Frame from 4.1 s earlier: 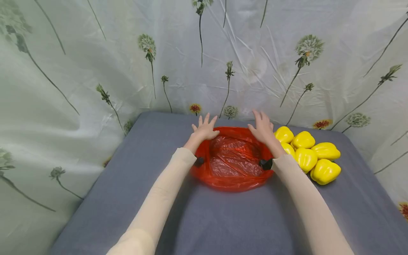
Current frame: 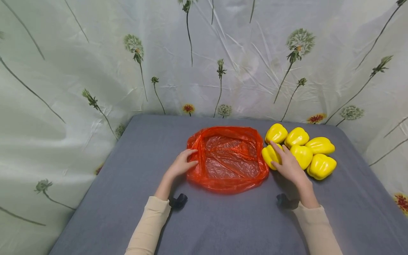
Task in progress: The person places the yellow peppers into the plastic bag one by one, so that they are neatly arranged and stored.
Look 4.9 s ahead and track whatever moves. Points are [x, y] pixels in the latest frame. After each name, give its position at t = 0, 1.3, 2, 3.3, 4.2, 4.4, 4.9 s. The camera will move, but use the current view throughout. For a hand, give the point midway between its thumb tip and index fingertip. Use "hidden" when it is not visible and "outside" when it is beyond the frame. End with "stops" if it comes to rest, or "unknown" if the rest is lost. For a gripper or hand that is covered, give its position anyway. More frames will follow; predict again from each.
yellow bell pepper: [272, 156] [275, 147] [257, 144] [225, 142] [216, 142] stops
right hand: [271, 152] [278, 145] [260, 141] [227, 138] [217, 138] [216, 139] [214, 139]

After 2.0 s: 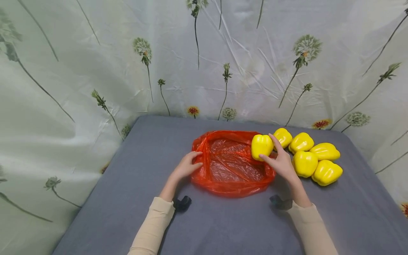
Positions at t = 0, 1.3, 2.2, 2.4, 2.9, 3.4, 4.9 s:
yellow bell pepper: [261, 147] [230, 145] [221, 144] [220, 145] stops
right hand: [264, 144] [231, 141] [222, 141] [220, 142] [218, 142] [219, 142] [251, 148]

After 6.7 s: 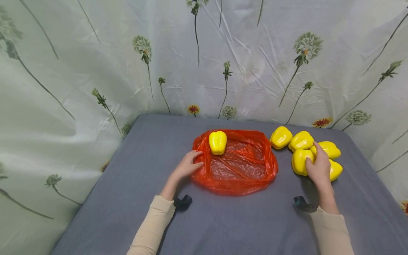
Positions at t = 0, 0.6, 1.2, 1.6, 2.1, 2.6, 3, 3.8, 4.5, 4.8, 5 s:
yellow bell pepper: [302, 161] [296, 160] [292, 159] [289, 158] [288, 156] [286, 152] [279, 151] [263, 153] [243, 157] [236, 161] [232, 162]
right hand: [313, 149] [306, 152] [296, 150] [292, 153] [291, 151] [290, 148] [284, 147] [265, 150] [245, 154] [236, 158] [232, 158]

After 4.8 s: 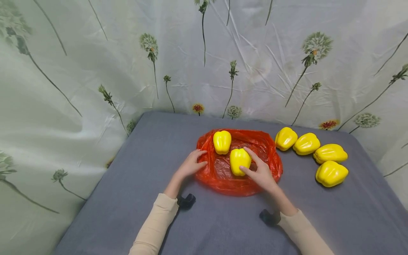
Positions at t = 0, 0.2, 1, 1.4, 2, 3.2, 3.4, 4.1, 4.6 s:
yellow bell pepper: [240, 161] [236, 162] [229, 164] [225, 164] stops
right hand: [241, 158] [236, 158] [229, 159] [226, 162] [225, 163] [253, 157] [261, 155] [296, 153] [328, 154]

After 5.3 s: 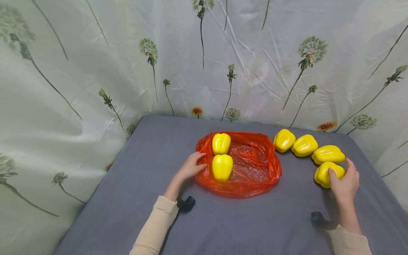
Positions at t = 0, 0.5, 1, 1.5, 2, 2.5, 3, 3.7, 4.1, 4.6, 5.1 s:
yellow bell pepper: [329, 174] [327, 174] [324, 173] [320, 172] [311, 165] [296, 157] [284, 152] [267, 149] [258, 150] [249, 149] [241, 148]
right hand: [343, 165] [339, 168] [330, 168] [325, 165] [314, 160] [299, 151] [287, 148] [269, 146] [258, 147] [249, 145] [241, 144]

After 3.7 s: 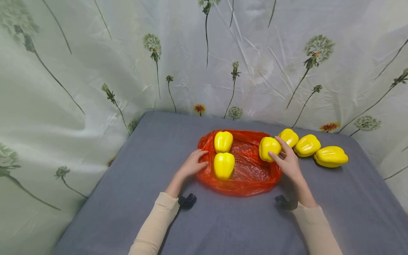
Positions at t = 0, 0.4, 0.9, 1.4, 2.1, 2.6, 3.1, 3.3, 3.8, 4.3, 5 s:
yellow bell pepper: [270, 149] [260, 149] [251, 148] [244, 147] [241, 145] stops
right hand: [272, 145] [261, 146] [251, 144] [244, 143] [241, 139] [244, 139] [253, 142] [259, 140] [277, 136] [290, 137] [293, 137]

